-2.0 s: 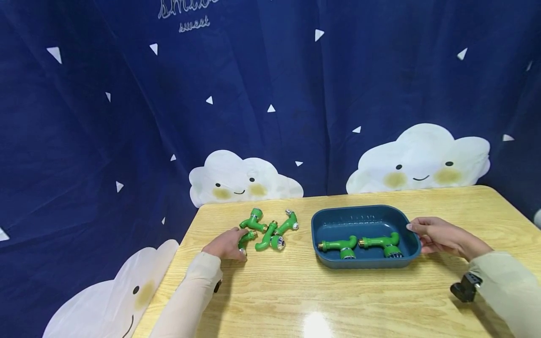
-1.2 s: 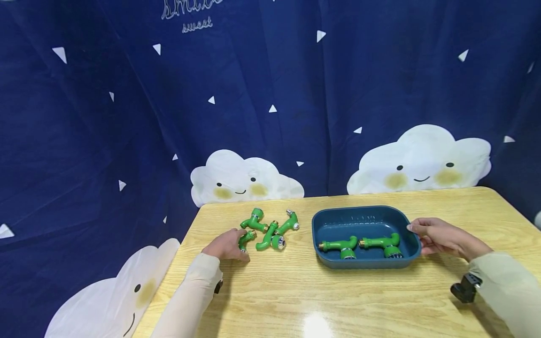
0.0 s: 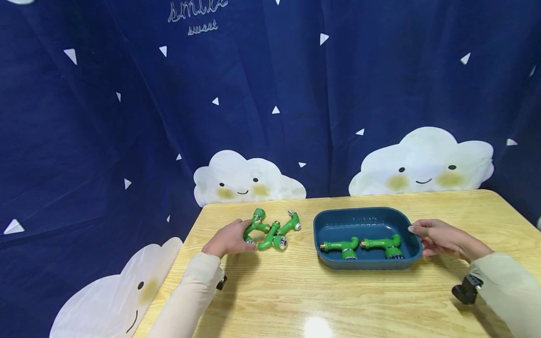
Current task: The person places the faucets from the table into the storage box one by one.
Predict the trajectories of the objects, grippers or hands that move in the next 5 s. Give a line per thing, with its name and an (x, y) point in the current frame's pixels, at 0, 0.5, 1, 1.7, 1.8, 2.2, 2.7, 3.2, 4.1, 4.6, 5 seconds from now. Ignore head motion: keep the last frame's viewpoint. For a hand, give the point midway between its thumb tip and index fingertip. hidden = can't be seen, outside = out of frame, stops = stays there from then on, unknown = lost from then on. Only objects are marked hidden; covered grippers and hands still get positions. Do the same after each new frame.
green faucet with chrome knob: (249, 231) (264, 230) (273, 229) (282, 224) (283, 224) (289, 221) (298, 219) (320, 214) (342, 218) (352, 218) (354, 219)
left hand: (258, 235) (272, 233) (279, 233) (290, 230) (291, 229) (296, 226) (306, 224) (326, 219) (349, 224) (358, 223) (360, 225)

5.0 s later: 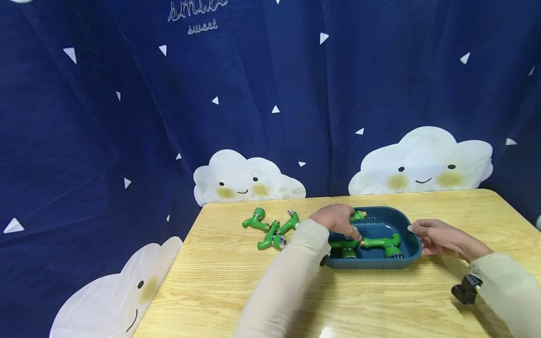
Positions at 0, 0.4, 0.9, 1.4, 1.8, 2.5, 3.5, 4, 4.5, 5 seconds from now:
green faucet with chrome knob: (354, 219) (353, 219) (348, 221) (346, 223) (346, 227) (347, 226) (337, 230) stops
left hand: (360, 224) (358, 225) (351, 227) (348, 231) (348, 233) (348, 235) (352, 217) (343, 213) (330, 205) (313, 206)

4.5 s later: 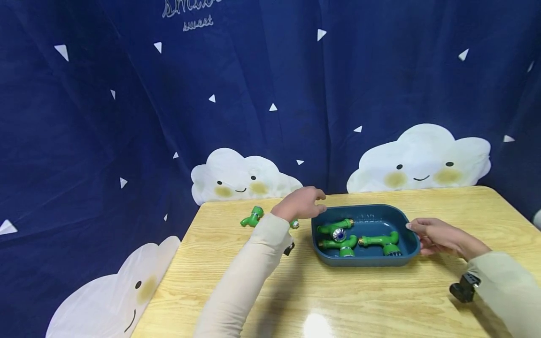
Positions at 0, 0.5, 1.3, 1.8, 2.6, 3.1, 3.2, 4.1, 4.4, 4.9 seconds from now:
left hand: (328, 204) (311, 204) (293, 217) (279, 222) (278, 236) (281, 243) (280, 244) (279, 247) stops

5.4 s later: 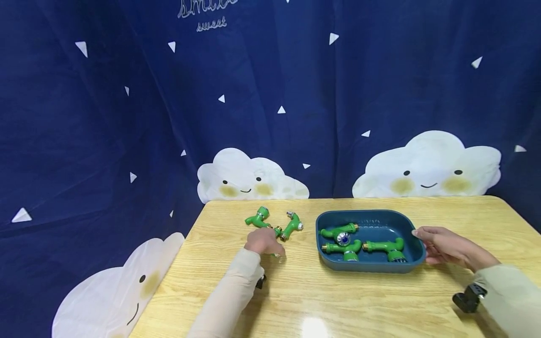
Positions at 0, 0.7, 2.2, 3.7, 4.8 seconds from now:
green faucet with chrome knob: (276, 236) (274, 235) (269, 227) (289, 216) (317, 208)
left hand: (281, 252) (279, 251) (275, 241) (295, 229) (323, 219)

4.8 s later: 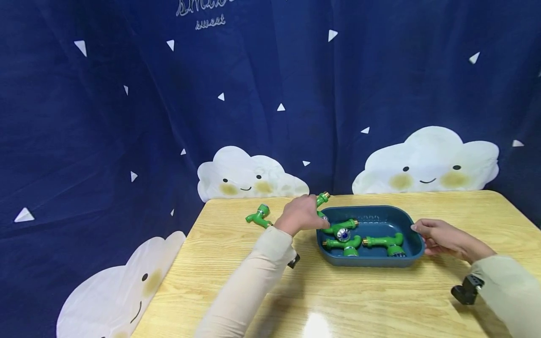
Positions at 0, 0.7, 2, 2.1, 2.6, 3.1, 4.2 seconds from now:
green faucet with chrome knob: (318, 205) (341, 210) (369, 216) (370, 216) (376, 218) (375, 219) (377, 223)
left hand: (323, 216) (346, 222) (375, 229) (375, 229) (380, 233) (378, 230) (382, 229)

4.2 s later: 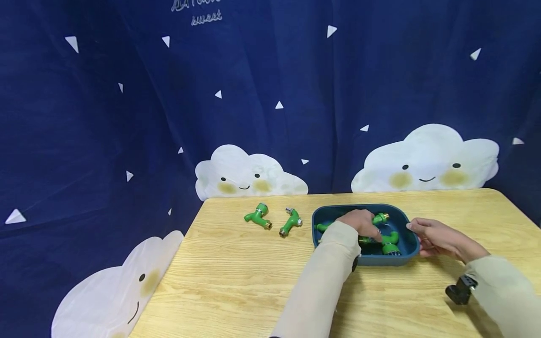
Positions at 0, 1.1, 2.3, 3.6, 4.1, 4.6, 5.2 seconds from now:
left hand: (382, 228) (383, 225) (378, 210) (304, 204) (280, 209) (282, 209) (295, 214)

